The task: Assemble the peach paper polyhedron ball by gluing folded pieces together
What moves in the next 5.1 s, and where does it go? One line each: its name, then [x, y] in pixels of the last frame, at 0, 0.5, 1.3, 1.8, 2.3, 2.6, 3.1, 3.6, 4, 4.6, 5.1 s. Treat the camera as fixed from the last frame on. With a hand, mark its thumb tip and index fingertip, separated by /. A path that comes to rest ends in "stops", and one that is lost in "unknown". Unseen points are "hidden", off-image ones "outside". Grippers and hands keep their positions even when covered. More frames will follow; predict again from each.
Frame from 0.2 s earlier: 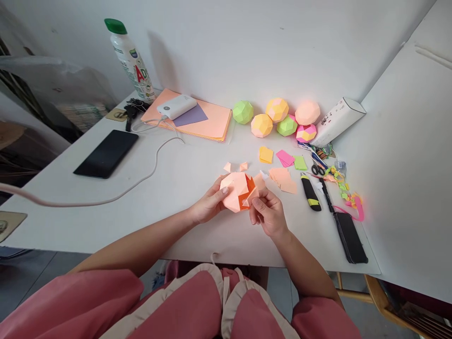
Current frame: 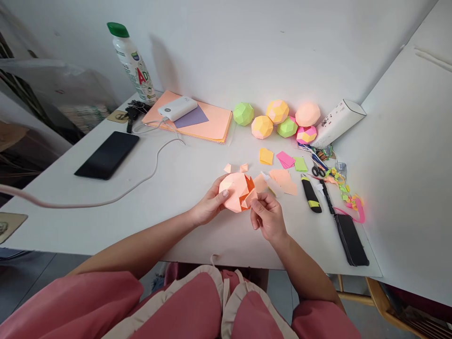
small folded peach paper piece: [250, 197] [250, 197] [249, 198] [248, 198] [248, 198] [247, 199] [248, 199] [243, 203] [243, 203] stops
left hand: [230, 188]/[237, 177] [229, 190]/[233, 176] [228, 190]/[233, 175] [229, 193]/[230, 174] [229, 195]/[229, 173] [227, 197]/[230, 173] [229, 196]/[230, 174] [236, 191]/[232, 182] [239, 196]/[234, 180] stops
right hand: [252, 200]/[253, 203] [252, 199]/[253, 203] [252, 199]/[252, 205] [248, 202]/[251, 207] [247, 202]/[252, 205] [247, 203]/[252, 205] [247, 204]/[251, 205] [242, 206]/[247, 206] [241, 204]/[245, 210] stops

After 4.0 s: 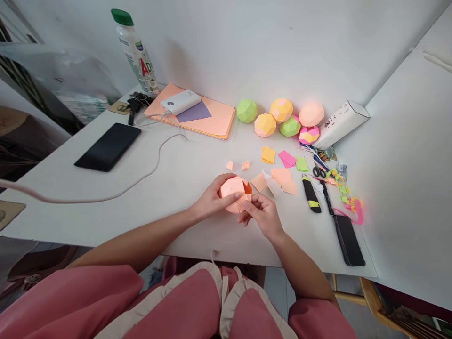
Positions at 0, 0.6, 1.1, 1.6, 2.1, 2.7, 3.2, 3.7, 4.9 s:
left hand: [241, 193]/[236, 177] [238, 192]/[240, 179] [238, 193]/[239, 180] [239, 194]/[239, 182] [240, 196]/[239, 183] [239, 194]/[239, 182] [242, 219]/[246, 179] [244, 216]/[244, 180] [245, 220]/[248, 190]

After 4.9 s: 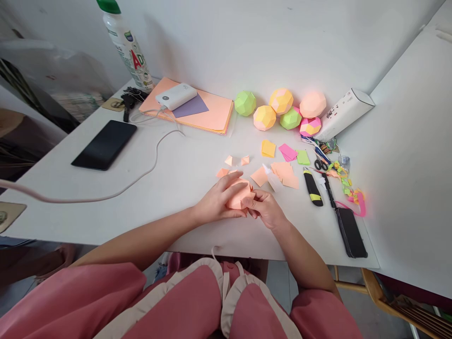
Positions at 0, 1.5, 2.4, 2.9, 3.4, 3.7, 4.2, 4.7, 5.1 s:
peach paper polyhedron ball: [239, 196] [240, 192] [232, 181] [233, 189] [240, 196] [245, 191] [238, 188] [235, 184] [233, 182]
thin toothpick: hidden [258, 192] [258, 183] [260, 182] [258, 187] [261, 180] hidden hidden hidden
left hand: [246, 215]/[248, 185] [234, 176]/[248, 180] [221, 165]/[243, 177] [224, 168]/[247, 187] [226, 169]/[249, 184] [234, 184]/[249, 179] [230, 171]/[248, 178] [224, 171]/[241, 172] [220, 167]/[241, 170]
right hand: [242, 199]/[248, 207] [255, 200]/[245, 211] [262, 183]/[259, 183] [261, 186]/[256, 182] [256, 193]/[253, 199] [261, 188]/[257, 193] [260, 193]/[252, 194] [268, 186]/[269, 174] [275, 188]/[273, 175]

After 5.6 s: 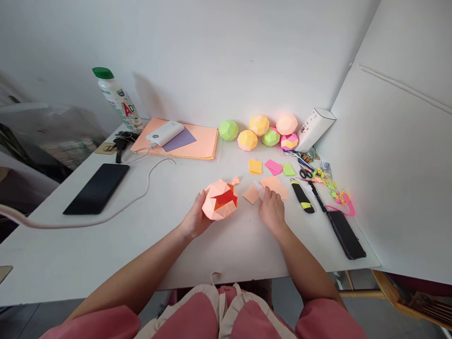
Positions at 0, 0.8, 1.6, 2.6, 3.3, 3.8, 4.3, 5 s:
peach paper polyhedron ball: [220, 201] [235, 232] [229, 216] stops
white glue bottle with yellow label: [262, 190] [276, 189] [257, 214] [254, 218] [253, 222] [252, 219] [253, 219] [254, 215]
left hand: [203, 186]/[225, 186] [232, 211]/[244, 221] [226, 202]/[232, 202] [225, 202]/[232, 202] [227, 201]/[232, 203] [227, 200]/[232, 202] [229, 202]/[230, 201] [228, 202]/[228, 199]
right hand: [266, 202]/[266, 189] [279, 190]/[280, 185] [263, 220]/[263, 207] [261, 230]/[262, 212] [258, 238]/[262, 217] [257, 236]/[259, 212] [259, 235]/[256, 212] [262, 226]/[256, 209]

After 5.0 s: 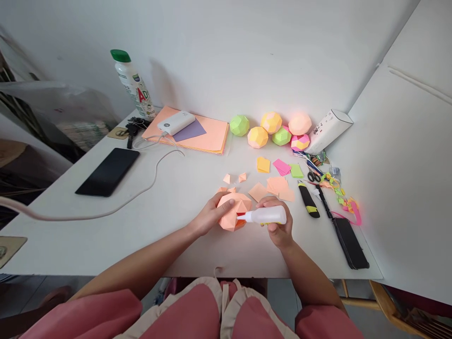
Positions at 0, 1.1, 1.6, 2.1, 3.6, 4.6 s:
right hand: [270, 227]/[264, 209] [283, 217]/[271, 202] [279, 217]/[270, 202] [278, 217]/[269, 202] [272, 224]/[267, 207] [272, 229]/[267, 209]

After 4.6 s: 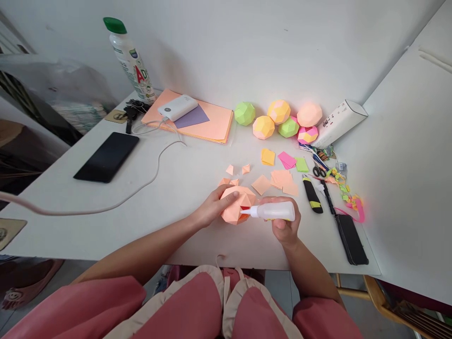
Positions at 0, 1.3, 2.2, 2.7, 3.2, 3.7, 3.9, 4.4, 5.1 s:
peach paper polyhedron ball: [237, 205] [237, 204] [236, 204] [201, 164] [218, 179] [224, 185] [228, 197] [238, 219] [236, 214]
white glue bottle with yellow label: [272, 211] [271, 208] [278, 198] [265, 186] [256, 185] [263, 182] [265, 183] [261, 186] [261, 186]
left hand: [240, 190]/[240, 190] [240, 189]/[240, 189] [232, 183]/[247, 194] [183, 152]/[202, 153] [208, 164]/[225, 165] [215, 166]/[235, 173] [222, 175]/[239, 185] [237, 218]/[247, 198] [230, 206]/[244, 195]
right hand: [278, 225]/[272, 204] [280, 217]/[274, 200] [300, 196]/[279, 189] [274, 188]/[266, 185] [265, 185]/[257, 185] [272, 182]/[263, 181] [275, 182]/[265, 182] [269, 183]/[258, 186] [269, 185]/[262, 188]

